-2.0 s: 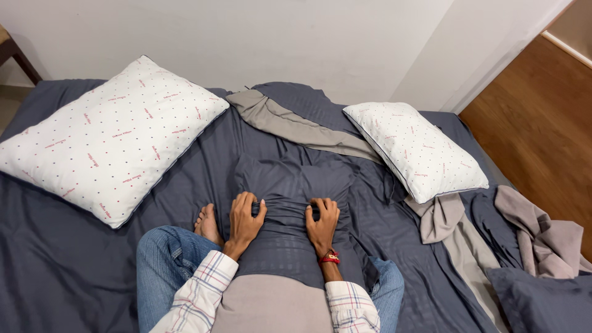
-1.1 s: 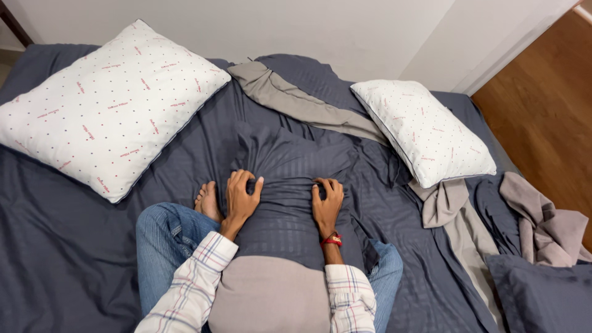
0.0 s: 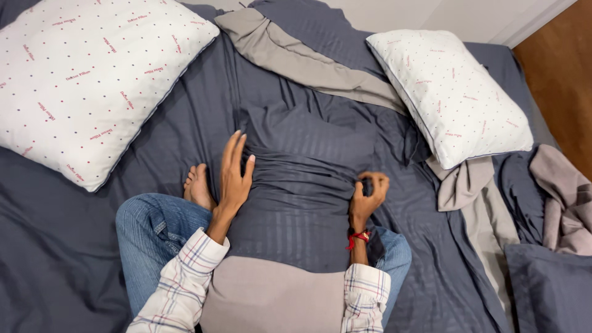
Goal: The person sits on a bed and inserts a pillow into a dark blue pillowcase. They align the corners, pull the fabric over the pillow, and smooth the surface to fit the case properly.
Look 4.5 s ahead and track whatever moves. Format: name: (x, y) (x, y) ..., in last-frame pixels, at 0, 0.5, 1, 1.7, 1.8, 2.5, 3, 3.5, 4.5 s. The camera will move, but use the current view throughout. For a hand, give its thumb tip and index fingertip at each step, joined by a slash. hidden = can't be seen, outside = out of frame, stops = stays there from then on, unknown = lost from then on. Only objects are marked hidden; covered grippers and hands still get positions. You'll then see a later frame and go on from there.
left hand: (250, 156)/(243, 138) (254, 163)/(251, 158) (261, 171)/(276, 157) (293, 164)/(290, 159) (277, 156)/(273, 150) (260, 157)/(251, 152) (250, 162)/(250, 141) (259, 160)/(250, 162) (264, 163)/(257, 149)
right hand: (361, 183)/(362, 178) (351, 181)/(353, 178) (349, 182)/(351, 168) (322, 171)/(322, 170) (335, 172)/(331, 169) (341, 171)/(342, 174) (361, 180)/(358, 170) (366, 178)/(363, 179) (356, 175)/(357, 174)

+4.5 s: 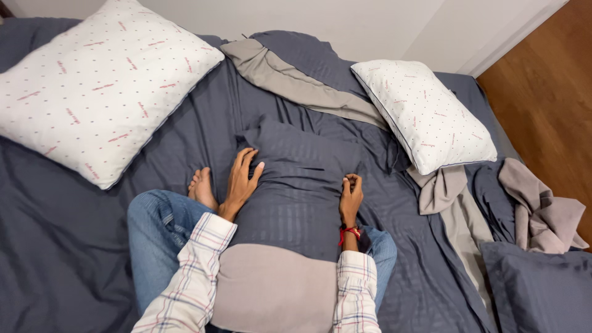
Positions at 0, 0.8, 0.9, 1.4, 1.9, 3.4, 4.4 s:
dark blue pillowcase: (296, 190) (294, 190) (296, 188) (312, 115) (301, 128) (303, 130) (309, 132)
beige pillow: (278, 290) (278, 290) (279, 288) (289, 222) (283, 210) (290, 217) (281, 210)
left hand: (261, 164)/(255, 152) (266, 196)/(240, 174) (268, 197)/(238, 175) (270, 135)/(250, 109) (259, 176)/(259, 165) (259, 177)/(259, 168) (320, 227)/(343, 217)
right hand: (346, 178)/(347, 177) (332, 202)/(353, 193) (327, 202)/(349, 194) (338, 156)/(368, 137) (302, 189)/(311, 170) (345, 201)/(344, 189) (350, 201)/(350, 189)

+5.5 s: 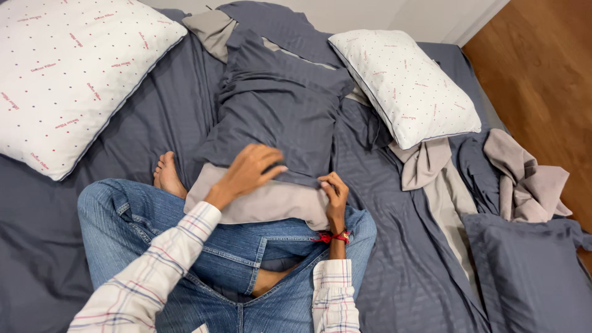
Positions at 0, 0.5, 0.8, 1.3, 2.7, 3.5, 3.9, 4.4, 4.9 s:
left hand: (282, 169)/(279, 157) (247, 157)/(247, 153) (248, 157)/(249, 156) (244, 152)/(243, 144) (239, 156)/(234, 156) (229, 149)/(227, 148) (240, 150)/(237, 136) (238, 145)/(236, 144) (243, 142)/(240, 131)
right hand: (327, 182)/(321, 181) (312, 175)/(314, 170) (310, 170)/(312, 165) (329, 169)/(329, 169) (312, 168)/(313, 164) (325, 165)/(325, 165) (315, 163)/(321, 150) (319, 158)/(321, 157) (310, 160)/(315, 147)

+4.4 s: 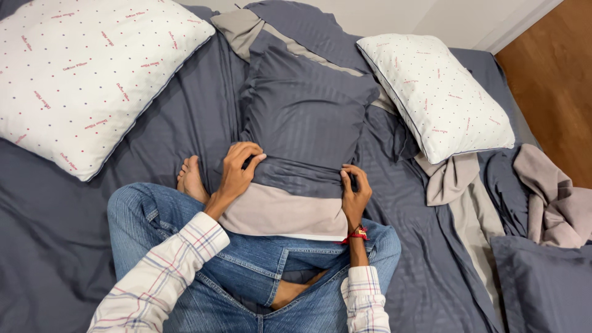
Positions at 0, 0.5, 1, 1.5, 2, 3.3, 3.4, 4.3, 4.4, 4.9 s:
dark blue pillowcase: (305, 118) (306, 119) (305, 123) (303, 119) (306, 119) (303, 117) (304, 116) (306, 120) (309, 120) (311, 77)
beige pillow: (283, 214) (284, 213) (283, 215) (283, 213) (285, 210) (284, 209) (285, 211) (286, 214) (287, 217) (290, 179)
left hand: (264, 155)/(260, 153) (268, 151)/(265, 140) (262, 153)/(258, 152) (267, 149)/(262, 143) (266, 148)/(263, 147) (286, 150)/(285, 147) (287, 152)/(283, 155) (262, 145)/(243, 140) (267, 153)/(248, 140) (234, 130)/(227, 114)
right hand: (343, 172)/(344, 170) (333, 172)/(339, 160) (346, 171)/(346, 172) (337, 167)/(343, 154) (330, 167)/(338, 155) (330, 159)/(332, 157) (331, 160)/(333, 164) (336, 168)/(354, 155) (335, 174)/(352, 154) (346, 143)/(370, 131)

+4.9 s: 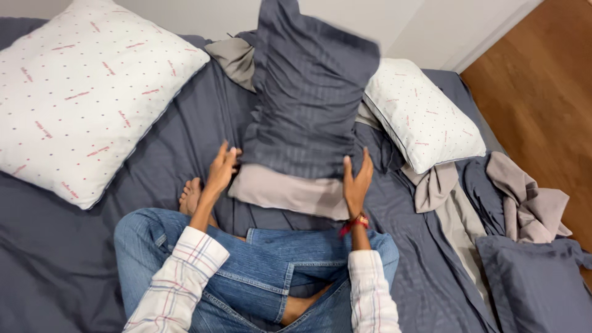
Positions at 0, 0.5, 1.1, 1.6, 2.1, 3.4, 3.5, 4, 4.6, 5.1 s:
dark blue pillowcase: (307, 97) (303, 105) (301, 111) (306, 114) (306, 109) (309, 108) (309, 109) (312, 112) (312, 118) (310, 124)
beige pillow: (290, 193) (289, 185) (292, 193) (297, 193) (304, 192) (284, 181) (284, 182) (286, 188) (298, 204) (296, 207)
left hand: (235, 148)/(227, 134) (247, 153)/(245, 143) (236, 177)/(240, 163) (244, 179)/(251, 172) (301, 209)/(306, 198) (336, 189)/(342, 183) (335, 191)/(343, 184) (329, 187)/(332, 165) (314, 198)/(310, 183) (263, 176)/(266, 169)
right hand: (343, 157)/(364, 144) (288, 208)/(288, 185) (290, 209)/(285, 188) (352, 194)/(350, 171) (351, 186)/(357, 171) (354, 193)/(357, 196) (351, 195)/(353, 199) (353, 184)/(354, 176) (345, 185)/(348, 177) (348, 183)/(350, 181)

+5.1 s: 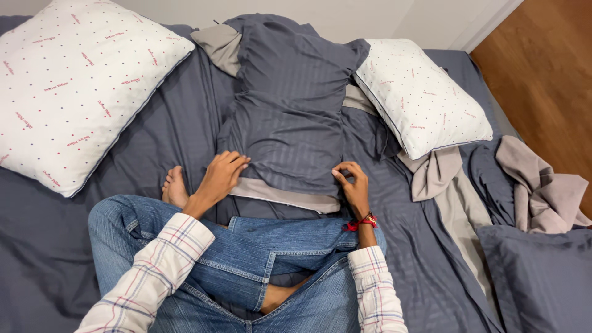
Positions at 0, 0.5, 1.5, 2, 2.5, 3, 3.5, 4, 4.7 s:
dark blue pillowcase: (291, 111) (291, 112) (288, 117) (287, 116) (285, 126) (283, 131) (280, 130) (284, 118) (277, 91)
beige pillow: (281, 197) (287, 199) (285, 202) (282, 208) (277, 216) (274, 217) (277, 213) (275, 198) (269, 167)
left hand: (245, 167)/(248, 160) (246, 173)/(244, 153) (245, 162)/(241, 161) (244, 159)/(240, 158) (256, 172)/(251, 164) (260, 181)/(253, 152) (261, 198)/(244, 161) (266, 159)/(247, 135) (223, 159)/(214, 136)
right hand: (334, 171)/(337, 169) (340, 173)/(341, 172) (338, 171)/(341, 169) (334, 170)/(337, 170) (316, 178)/(319, 175) (319, 179)/(322, 166) (312, 184)/(320, 171) (306, 192)/(327, 157) (303, 175)/(318, 153)

